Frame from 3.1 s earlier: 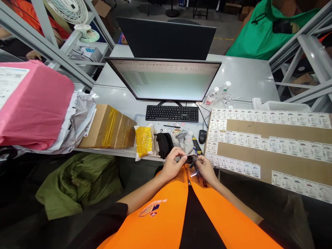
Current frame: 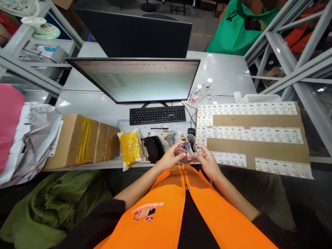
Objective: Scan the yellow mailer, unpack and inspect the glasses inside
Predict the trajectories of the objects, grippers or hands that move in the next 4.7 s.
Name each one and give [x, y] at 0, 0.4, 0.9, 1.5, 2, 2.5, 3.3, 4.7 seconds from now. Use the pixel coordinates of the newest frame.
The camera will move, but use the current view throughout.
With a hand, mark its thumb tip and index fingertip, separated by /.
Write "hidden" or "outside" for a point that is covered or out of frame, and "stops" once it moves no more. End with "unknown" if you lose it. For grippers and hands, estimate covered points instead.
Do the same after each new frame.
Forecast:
dark sunglasses: [190, 146] [202, 155] [225, 178] hidden hidden hidden hidden hidden
gray pouch with blue drawstring: [190, 147] [202, 156] [224, 182] [182, 170] [151, 148] [156, 157] [165, 153] [161, 158]
black zippered glasses case: [153, 148] [153, 148] [153, 148] [153, 148] [153, 148] [153, 148] [154, 151] [166, 157]
left hand: [188, 155]/[187, 144] [205, 154]/[197, 156] [225, 180]/[214, 172] [173, 157]/[174, 159] [117, 153]/[116, 162] [148, 157]/[153, 163] [148, 139]/[149, 133] [154, 157]/[156, 149]
right hand: [192, 153]/[194, 149] [206, 162]/[204, 161] [226, 184]/[232, 179] [199, 174]/[195, 172] [182, 144]/[186, 147] [163, 157]/[170, 164] [169, 151]/[172, 149] [158, 150]/[164, 144]

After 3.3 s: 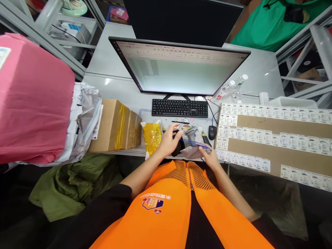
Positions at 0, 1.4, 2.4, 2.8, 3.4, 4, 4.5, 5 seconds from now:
gray pouch with blue drawstring: [194, 147] [183, 151] [182, 155] [182, 153] [181, 153] [180, 150] [180, 150] [186, 166]
black zippered glasses case: [177, 144] [183, 150] [183, 150] [182, 150] [182, 150] [181, 150] [180, 149] [183, 159]
left hand: [183, 132]/[181, 126] [176, 150]/[177, 141] [174, 155]/[178, 148] [174, 154]/[177, 146] [173, 156]/[177, 147] [175, 154]/[176, 148] [174, 142]/[176, 146] unknown
right hand: [199, 146]/[198, 144] [180, 144]/[186, 138] unknown

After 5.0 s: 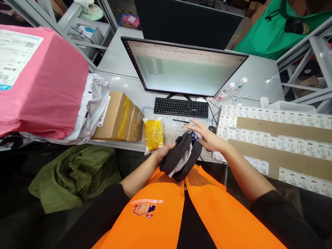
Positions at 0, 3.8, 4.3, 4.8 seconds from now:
gray pouch with blue drawstring: [183, 159] [188, 146] [189, 157] [189, 152]
black zippered glasses case: [181, 156] [182, 145] [181, 155] [182, 150]
right hand: [202, 138]/[188, 128] [197, 140]/[198, 133] [201, 150]/[197, 148] [197, 170]/[193, 172]

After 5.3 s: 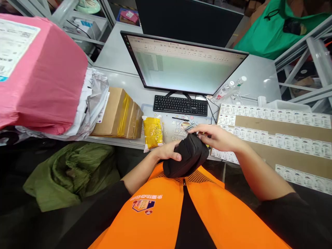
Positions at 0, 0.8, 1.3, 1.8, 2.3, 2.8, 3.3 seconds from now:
black zippered glasses case: [186, 156] [183, 154] [181, 147] [180, 142] [176, 145] [178, 145] [166, 147]
left hand: [181, 159]/[192, 149] [181, 151]/[187, 145] unknown
right hand: [200, 136]/[188, 133] [205, 150]/[203, 152] unknown

